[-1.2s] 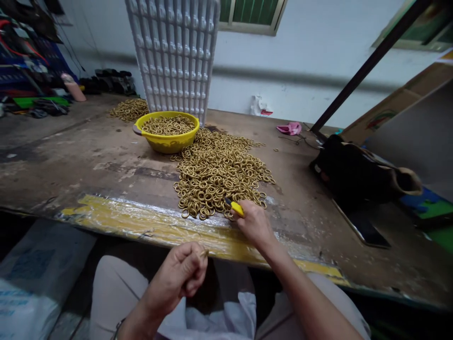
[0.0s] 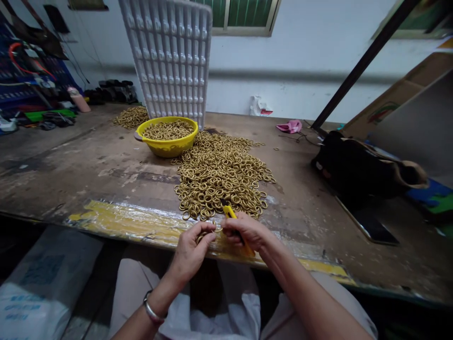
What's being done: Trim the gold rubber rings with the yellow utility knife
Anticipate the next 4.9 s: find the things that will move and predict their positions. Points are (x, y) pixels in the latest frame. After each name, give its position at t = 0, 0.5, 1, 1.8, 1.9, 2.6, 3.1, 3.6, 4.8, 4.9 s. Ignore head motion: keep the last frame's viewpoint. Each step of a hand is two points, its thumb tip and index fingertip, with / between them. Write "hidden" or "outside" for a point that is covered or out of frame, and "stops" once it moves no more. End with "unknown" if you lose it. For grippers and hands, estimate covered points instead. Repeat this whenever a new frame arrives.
yellow utility knife: (236, 227) (227, 222) (216, 232) (229, 224) (229, 225) (235, 234) (230, 231) (225, 231) (227, 237) (227, 239)
handful of gold rubber rings: (200, 236) (197, 236) (194, 238) (193, 245) (193, 247) (192, 249) (198, 250) (195, 260) (195, 263) (196, 264)
gold rubber ring: (217, 227) (212, 231) (206, 234) (207, 232) (206, 232) (214, 239) (214, 241) (207, 240) stops
left hand: (214, 233)/(217, 230) (211, 231)/(210, 236) (209, 233)/(207, 242) (207, 238)/(208, 242) (203, 235)/(205, 240) (207, 241)/(208, 238) (214, 246)/(215, 251) (205, 240)/(208, 246) (204, 241)/(207, 236) (204, 242)/(207, 243)
right hand: (224, 228)/(230, 229) (220, 226)/(225, 234) (225, 232)/(221, 232) (209, 231)/(206, 228) (209, 236)/(204, 229) (215, 225)/(222, 235) (211, 229)/(220, 242) (207, 237)/(204, 239) (212, 230)/(212, 235) (213, 230)/(212, 236)

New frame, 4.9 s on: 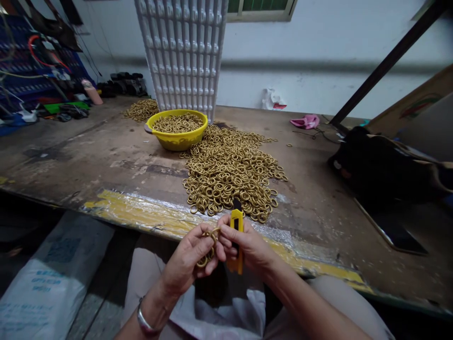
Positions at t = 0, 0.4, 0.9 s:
yellow utility knife: (236, 235) (236, 229) (222, 236)
handful of gold rubber rings: (205, 258) (202, 253) (198, 240)
right hand: (223, 226)/(221, 232) (221, 231)/(221, 235) (228, 238)/(221, 237)

